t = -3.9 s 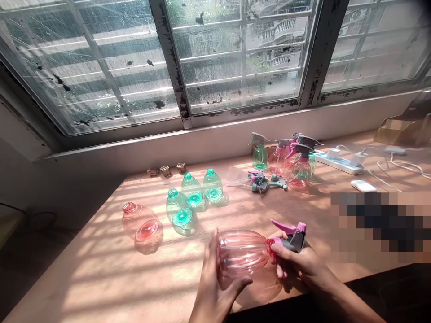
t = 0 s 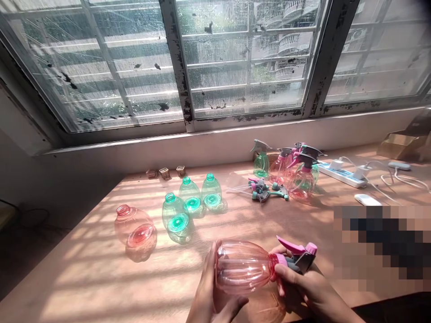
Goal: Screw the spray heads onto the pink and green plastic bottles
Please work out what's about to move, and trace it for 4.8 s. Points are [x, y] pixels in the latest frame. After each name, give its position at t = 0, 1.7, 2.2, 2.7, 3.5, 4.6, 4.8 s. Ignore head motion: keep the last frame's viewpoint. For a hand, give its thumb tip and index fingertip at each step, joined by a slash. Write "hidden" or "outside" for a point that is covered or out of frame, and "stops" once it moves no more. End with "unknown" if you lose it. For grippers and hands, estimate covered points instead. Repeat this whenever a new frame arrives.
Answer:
left hand: [239, 295]/[215, 243] [232, 284]/[215, 243] [238, 293]/[213, 242] [236, 289]/[213, 242] unknown
right hand: [277, 261]/[275, 273] [276, 261]/[275, 269] [275, 261]/[271, 265] [275, 262]/[275, 271] [275, 263]/[272, 272] [276, 262]/[273, 264] [277, 261]/[274, 264]

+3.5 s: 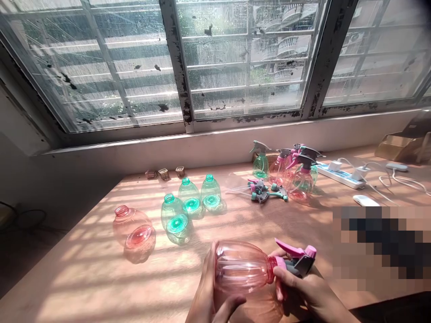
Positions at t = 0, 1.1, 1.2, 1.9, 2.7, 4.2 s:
right hand: [273, 264]/[271, 274] [274, 264]/[271, 265] [275, 262]/[273, 265] [275, 266]/[272, 266] [277, 259]/[272, 263] [278, 258]/[274, 256]

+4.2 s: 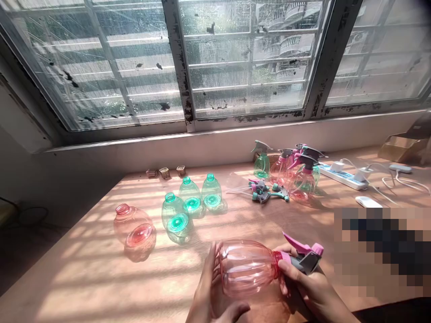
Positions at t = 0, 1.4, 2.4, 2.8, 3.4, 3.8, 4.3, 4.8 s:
left hand: [237, 299]/[213, 244] [236, 295]/[216, 245] [236, 296]/[216, 245] [231, 303]/[214, 246] [239, 307]/[213, 245] [238, 300]/[215, 245] stops
right hand: [279, 258]/[275, 256] [278, 258]/[275, 258] [276, 263]/[276, 279] [277, 265]/[272, 262] [277, 262]/[273, 262] [276, 260]/[277, 273] [276, 263]/[271, 263] [275, 261]/[270, 260]

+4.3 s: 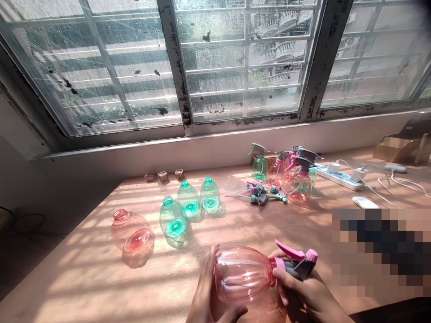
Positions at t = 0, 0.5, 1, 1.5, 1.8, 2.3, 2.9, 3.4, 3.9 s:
right hand: [274, 266]/[270, 266] [274, 264]/[268, 263] [272, 266]/[275, 279] [275, 268]/[272, 270] [277, 263]/[275, 265] [274, 262]/[271, 259] [275, 264]/[273, 264] [279, 262]/[273, 259] [278, 265]/[274, 260]

